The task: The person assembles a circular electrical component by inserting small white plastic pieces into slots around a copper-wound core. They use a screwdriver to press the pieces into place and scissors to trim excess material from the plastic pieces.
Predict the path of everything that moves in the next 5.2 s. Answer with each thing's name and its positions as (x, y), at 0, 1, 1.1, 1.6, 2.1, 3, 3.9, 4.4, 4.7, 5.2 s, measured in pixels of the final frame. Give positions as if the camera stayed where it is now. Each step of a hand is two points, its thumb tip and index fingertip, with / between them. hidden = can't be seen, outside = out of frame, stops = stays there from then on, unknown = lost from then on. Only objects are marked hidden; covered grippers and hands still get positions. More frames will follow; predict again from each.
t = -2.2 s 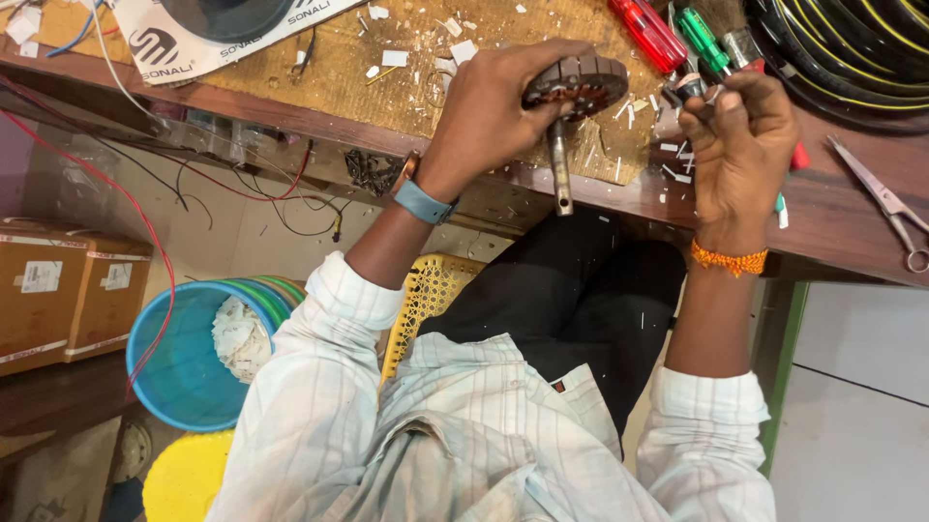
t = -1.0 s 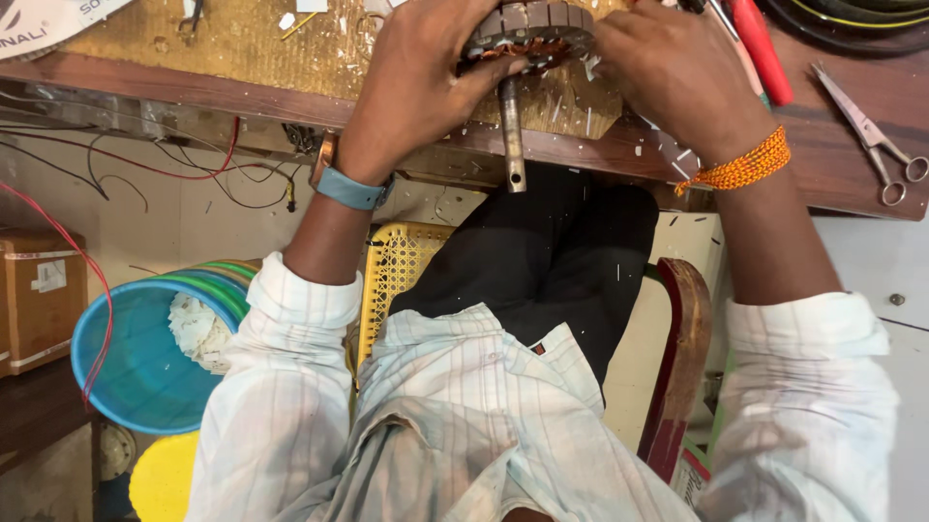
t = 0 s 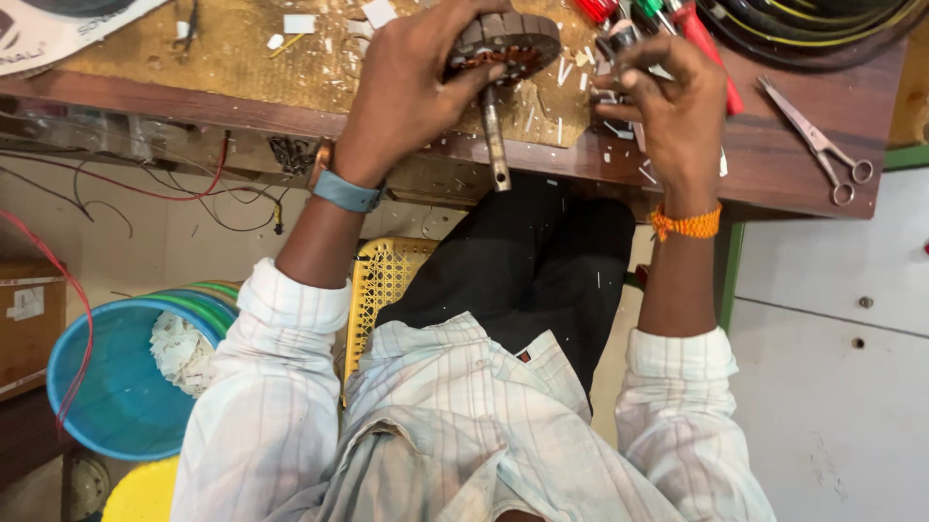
copper-wound stator with shaft: (502, 48) (496, 42) (500, 39) (500, 28) (499, 29) (503, 27) (494, 25) (508, 36) (513, 37) (506, 48)
small white plastic insert: hidden (541, 52) (538, 58) (533, 69) (527, 87) (526, 40) (517, 33) (518, 43) (529, 36) (515, 60)
left hand: (500, 67)/(502, 2) (494, 63)/outside (488, 61)/outside (488, 54)/outside (498, 39)/outside (503, 42)/(501, 0) (500, 39)/outside (503, 63)/(488, 7) (491, 63)/(486, 12) (500, 77)/(481, 25)
right hand: (618, 63)/(618, 50) (550, 48)/(555, 41) (549, 47)/(552, 50) (530, 65)/(543, 60) (536, 75)/(545, 77) (546, 43)/(530, 39) (535, 38)/(535, 22) (529, 37)/(535, 38) (546, 32)/(553, 29) (524, 57)/(531, 53)

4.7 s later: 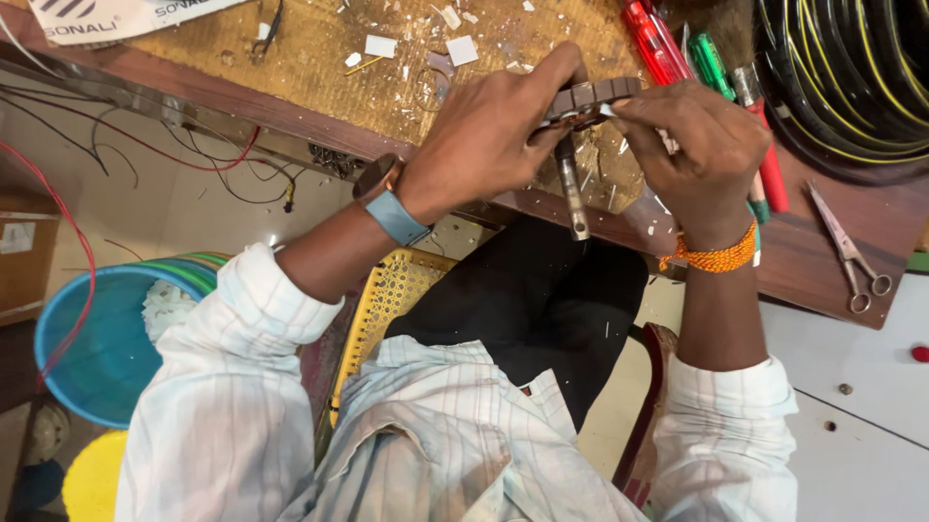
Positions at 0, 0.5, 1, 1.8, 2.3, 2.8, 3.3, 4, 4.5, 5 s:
copper-wound stator with shaft: (586, 104) (581, 117) (595, 115) (596, 105) (593, 106) (594, 95) (586, 80) (584, 83) (579, 102) (561, 131)
small white plastic insert: (605, 110) (589, 132) (606, 129) (599, 120) (596, 118) hidden hidden hidden hidden (568, 149)
left hand: (557, 122)/(567, 77) (567, 141)/(563, 92) (583, 142)/(601, 58) (579, 135)/(593, 64) (578, 135)/(593, 58) (576, 128)/(584, 62) (580, 106)/(581, 34) (570, 102)/(586, 34) (569, 112)/(581, 47) (542, 160)/(572, 111)
right hand: (622, 110)/(631, 111) (597, 130)/(607, 131) (608, 129)/(621, 134) (623, 120)/(616, 122) (618, 122)/(611, 124) (606, 106)/(605, 106) (603, 87)/(598, 81) (604, 105)/(596, 91) (604, 112)/(601, 110) (582, 169)/(629, 110)

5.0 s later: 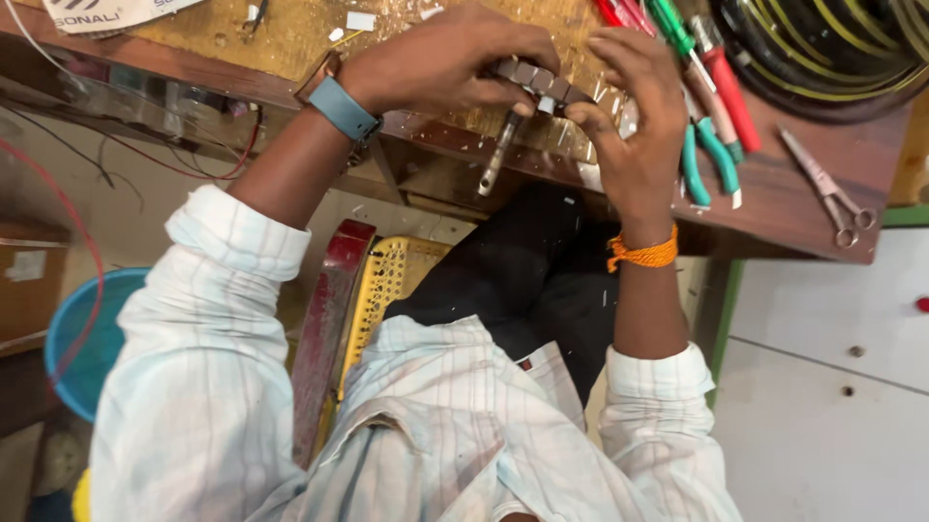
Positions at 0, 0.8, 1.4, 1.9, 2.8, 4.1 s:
copper-wound stator with shaft: (537, 87) (550, 81) (552, 47) (553, 49) (554, 68) (558, 77)
small white plastic insert: (546, 104) (554, 99) (555, 59) (558, 64) (557, 82) (551, 93)
left hand: (523, 117)/(546, 67) (537, 101)/(546, 56) (548, 66)/(539, 30) (554, 78)/(540, 34) (555, 93)/(542, 52) (556, 93)/(547, 53)
right hand: (556, 108)/(594, 49) (565, 112)/(578, 70) (557, 64)/(568, 22) (559, 68)/(568, 22) (563, 82)/(573, 38) (576, 101)/(579, 18)

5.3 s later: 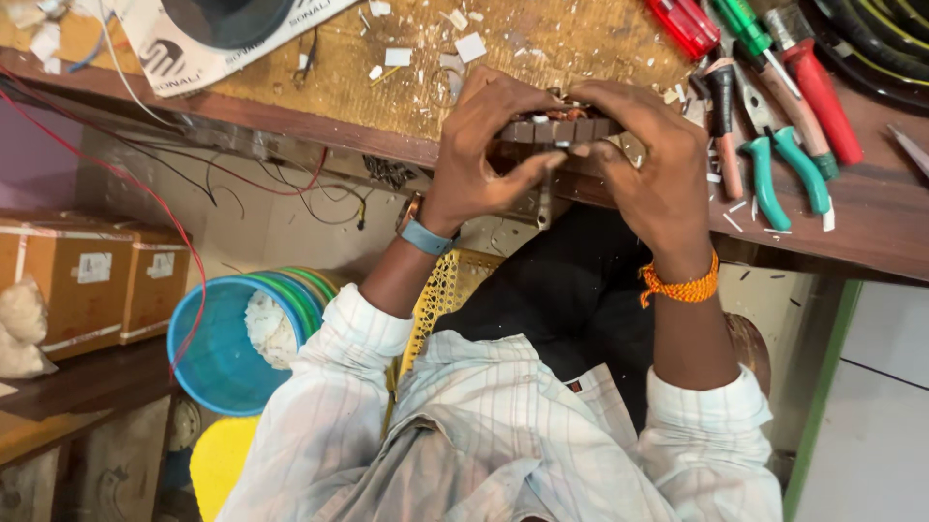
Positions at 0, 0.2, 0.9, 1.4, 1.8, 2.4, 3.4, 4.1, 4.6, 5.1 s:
copper-wound stator with shaft: (557, 129) (558, 134) (546, 128) (549, 124) (566, 94) (561, 71) (567, 142) (579, 136) (576, 122) (561, 139)
small white plastic insert: (541, 120) (546, 130) (537, 153) (539, 150) (552, 86) hidden (552, 160) (566, 149) hidden hidden
left hand: (556, 155)/(548, 103) (559, 158)/(544, 103) (550, 177)/(533, 137) (552, 175)/(537, 132) (567, 116)/(548, 46) (561, 92)/(534, 47) (558, 176)/(554, 137) (569, 172)/(564, 127) (570, 146)/(588, 108) (549, 170)/(550, 119)
right hand: (580, 142)/(583, 92) (587, 147)/(588, 95) (567, 145)/(580, 130) (571, 136)/(583, 128) (597, 114)/(612, 95) (610, 121)/(575, 75) (589, 169)/(600, 139) (595, 158)/(611, 130) (596, 129)/(618, 100) (598, 155)/(590, 133)

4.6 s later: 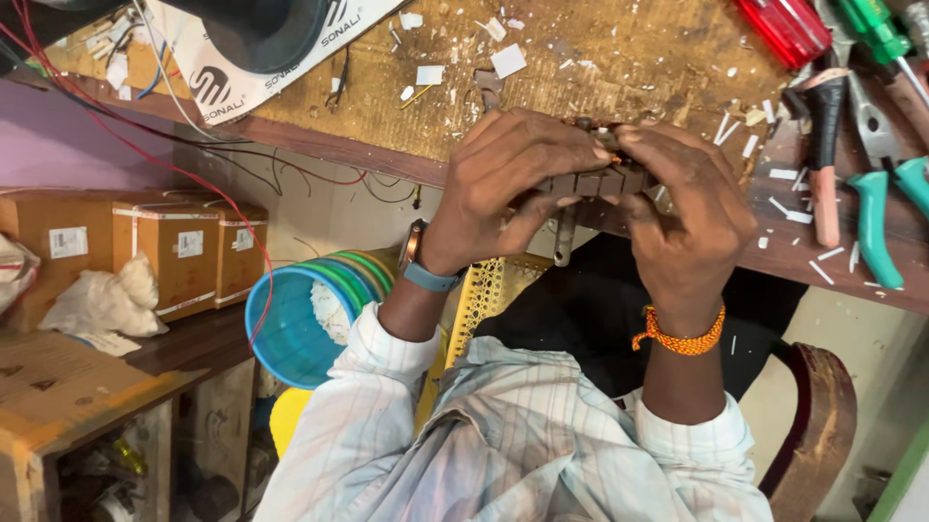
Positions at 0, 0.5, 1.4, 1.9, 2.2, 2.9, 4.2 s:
copper-wound stator with shaft: (581, 167) (571, 173) (562, 170) (518, 126) (536, 105) (588, 153) (606, 165)
green-handled screwdriver: (875, 29) (875, 29) (875, 29) (875, 29) (875, 29) (806, 47) outside
left hand: (574, 192)/(592, 156) (557, 204)/(553, 159) (563, 210)/(558, 176) (540, 200)/(480, 125) (542, 149)/(493, 88) (580, 167)/(597, 102) (582, 188)/(593, 144)
right hand: (604, 175)/(634, 138) (616, 185)/(604, 167) (638, 192)/(619, 176) (543, 236)/(544, 186) (867, 207)/(884, 180) (832, 89)/(825, 66) (884, 279)/(892, 260)

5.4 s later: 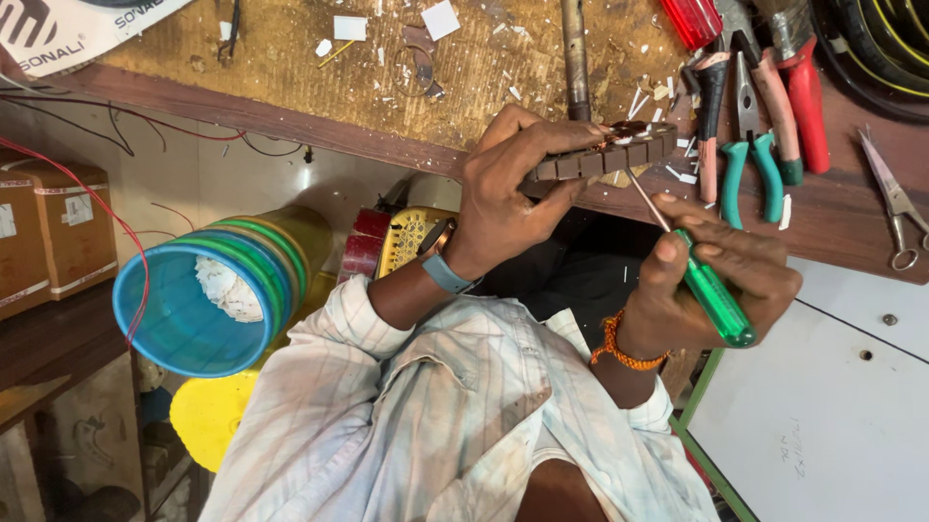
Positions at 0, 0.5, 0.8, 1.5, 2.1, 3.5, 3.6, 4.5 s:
green-handled screwdriver: (704, 278) (744, 255) (789, 210) (762, 254) (749, 227) (763, 207) (772, 207) (703, 293)
left hand: (577, 181)/(591, 138) (580, 173)/(581, 132) (575, 175)/(584, 135) (571, 178)/(584, 137) (573, 173)/(573, 127) (579, 172)/(570, 131) (578, 174)/(576, 131) (582, 178)/(578, 134)
right hand: (670, 245)/(722, 248) (695, 199)/(727, 199) (721, 173)/(750, 168) (712, 259)/(747, 219) (701, 228)/(757, 192) (688, 204)/(727, 174) (704, 212)/(739, 175) (652, 252)/(693, 247)

